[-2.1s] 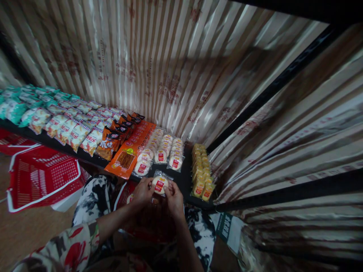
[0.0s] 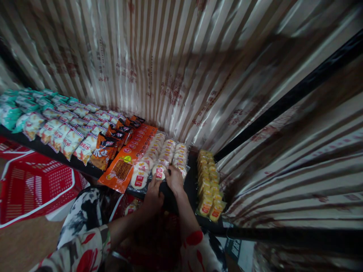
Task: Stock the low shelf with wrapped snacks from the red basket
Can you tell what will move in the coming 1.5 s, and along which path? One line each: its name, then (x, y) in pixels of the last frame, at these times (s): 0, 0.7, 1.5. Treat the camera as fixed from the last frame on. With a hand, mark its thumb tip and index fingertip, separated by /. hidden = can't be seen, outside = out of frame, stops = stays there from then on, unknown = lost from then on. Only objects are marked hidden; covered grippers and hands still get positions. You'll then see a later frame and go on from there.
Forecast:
left hand: (160, 194)/(163, 181) (159, 190)/(163, 178) (162, 187)/(165, 180)

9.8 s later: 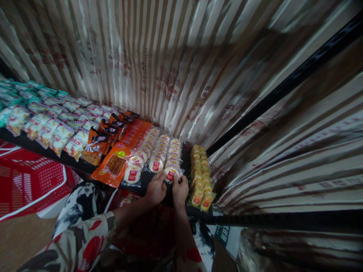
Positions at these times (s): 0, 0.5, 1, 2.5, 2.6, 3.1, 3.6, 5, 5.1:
round white rice cracker pack with red label: (133, 175) (133, 175) (133, 175) (131, 174) (132, 173) (134, 174) (151, 170) stops
left hand: (163, 185)/(167, 176) (163, 187)/(168, 177) (162, 188)/(168, 180) (127, 188)/(129, 176) (127, 185)/(128, 174) (128, 188)/(132, 176) (146, 182)/(150, 174) (149, 180)/(152, 173) (145, 180)/(149, 172)
right hand: (177, 174)/(177, 175) (176, 174)/(178, 173) (176, 174)/(180, 172) (141, 184)/(142, 174) (140, 182)/(142, 172) (141, 183)/(143, 174) (156, 180)/(159, 172) stops

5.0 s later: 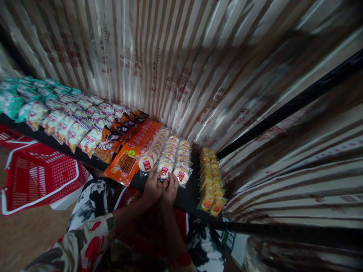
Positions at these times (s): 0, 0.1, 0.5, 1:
left hand: (159, 181)/(162, 174) (155, 181)/(159, 174) (146, 181)/(150, 171) (143, 175)/(143, 167)
right hand: (168, 181)/(169, 173) (168, 181)/(169, 173) (166, 182)/(165, 174) (152, 171)/(152, 161)

